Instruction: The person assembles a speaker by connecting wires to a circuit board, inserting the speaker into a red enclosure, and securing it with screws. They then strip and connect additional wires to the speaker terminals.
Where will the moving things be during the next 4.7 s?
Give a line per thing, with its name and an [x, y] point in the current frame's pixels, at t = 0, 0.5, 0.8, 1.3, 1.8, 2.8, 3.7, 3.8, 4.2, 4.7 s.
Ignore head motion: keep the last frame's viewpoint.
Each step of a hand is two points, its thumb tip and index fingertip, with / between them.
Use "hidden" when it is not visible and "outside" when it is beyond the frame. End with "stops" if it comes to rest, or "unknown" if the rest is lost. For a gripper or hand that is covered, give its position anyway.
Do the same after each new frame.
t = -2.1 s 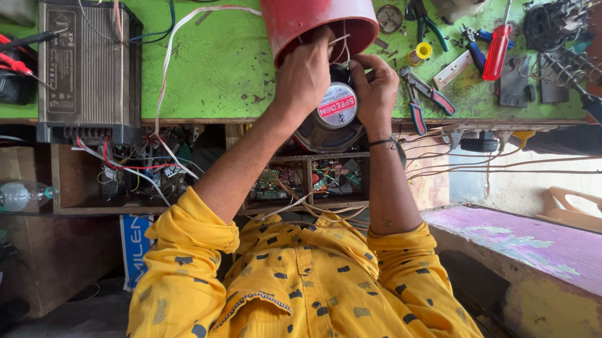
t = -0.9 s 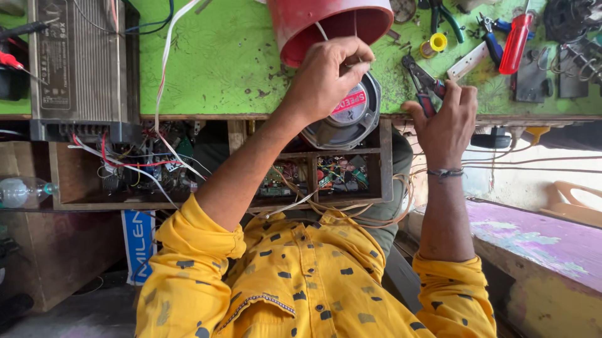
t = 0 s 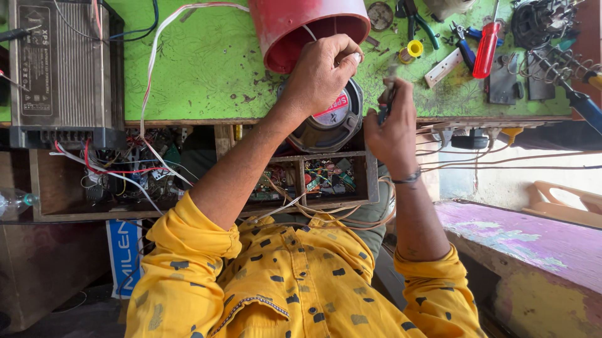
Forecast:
red and grey handled wire stripper: [387, 96] [368, 89] [370, 92] [367, 92] [425, 90] [375, 99] [377, 93] [375, 93] [375, 97] [375, 107]
left hand: [358, 56]/[357, 59] [356, 58]/[355, 60] [358, 62]/[356, 62] [356, 62]/[353, 62] [355, 63]/[352, 63] [366, 65]/[361, 65] [368, 70]/[366, 66] [368, 71]/[366, 66] [369, 74]/[365, 69] [365, 72]/[361, 74]
right hand: [375, 111]/[387, 76] [361, 115]/[374, 74] [360, 116]/[374, 81] [360, 122]/[369, 94] [399, 112]/[405, 92] [370, 126]/[374, 85] [374, 116]/[378, 89] [371, 115]/[377, 92] [372, 126]/[378, 82] [372, 127]/[358, 93]

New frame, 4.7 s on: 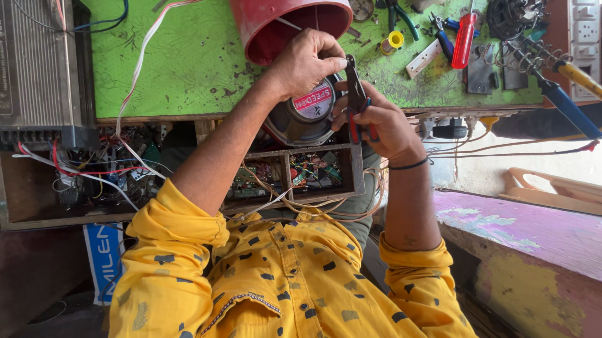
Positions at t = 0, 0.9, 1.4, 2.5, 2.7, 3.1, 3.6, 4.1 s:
red and grey handled wire stripper: [357, 97] [361, 94] [358, 88] [375, 95] [391, 80] [385, 80] stops
blue handled cutters: [444, 34] [444, 34] [444, 34] [444, 34] [444, 34] [444, 34] [460, 26] [539, 43]
left hand: [346, 63]/[342, 64] [349, 64]/[342, 62] [348, 63]/[342, 62] [343, 51]/[339, 53] [345, 52]/[341, 54] [342, 57]/[340, 53] [341, 57]/[338, 54] [346, 66]/[340, 62]
right hand: [354, 118]/[340, 84] [378, 100]/[355, 107] [359, 101]/[359, 120] [373, 120]/[388, 81] [378, 97]/[405, 74] [446, 36]/[450, 34] [459, 39]/[470, 28] [560, 62]/[548, 36]

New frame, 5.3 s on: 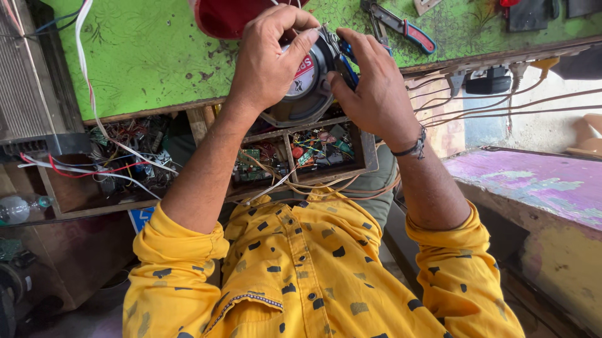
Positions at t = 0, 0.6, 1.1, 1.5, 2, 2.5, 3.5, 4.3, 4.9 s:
red and grey handled wire stripper: [393, 25] [393, 25] [393, 25] [393, 25] [383, 17] [388, 13] [320, 28] [304, 33] [347, 7]
blue handled cutters: [340, 56] [342, 51] [420, 10] [456, 5] stops
thin white speaker wire: [278, 4] outside outside outside outside outside outside outside outside
left hand: [317, 30]/[314, 25] [324, 28]/[324, 24] [292, 4]/outside [276, 3]/outside [292, 2]/outside outside [320, 5]/[319, 1] outside/[315, 9] outside
right hand: [333, 78]/[342, 30] [340, 70]/[343, 51] [408, 37]/outside [440, 11]/outside [383, 44]/[410, 29] [375, 31]/[380, 15] [339, 49]/[343, 6] [339, 52]/[347, 46] [366, 28]/[374, 20]

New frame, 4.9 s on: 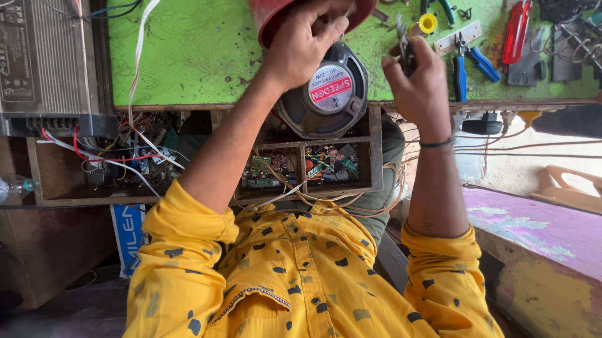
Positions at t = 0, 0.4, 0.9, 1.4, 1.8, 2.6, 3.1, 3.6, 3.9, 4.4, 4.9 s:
red and grey handled wire stripper: [405, 49] [394, 64] [374, 61] stops
thin white speaker wire: [346, 11] [331, 19] [334, 17] [345, 5] [345, 9] [332, 10] [340, 15] [342, 19] [346, 24] [344, 17] [345, 10]
left hand: [344, 26]/[350, 11] [329, 46]/[324, 15] [315, 24]/[325, 7] [324, 27]/[336, 4] [328, 49]/[337, 6] [339, 40]/[340, 5] [325, 39]/[334, 24] [321, 40]/[334, 18] [328, 40]/[332, 33] [339, 25]/[347, 32] [329, 31]/[337, 22]
right hand: [388, 65]/[395, 59] [395, 76]/[412, 51] [384, 51]/[390, 30] [353, 34]/[361, 35] [355, 26]/[358, 26] [342, 40]/[344, 31] [358, 15]/[356, 14] [364, 32]/[367, 24] [382, 54]/[381, 47] [326, 73]/[341, 32] [334, 59]/[337, 22]

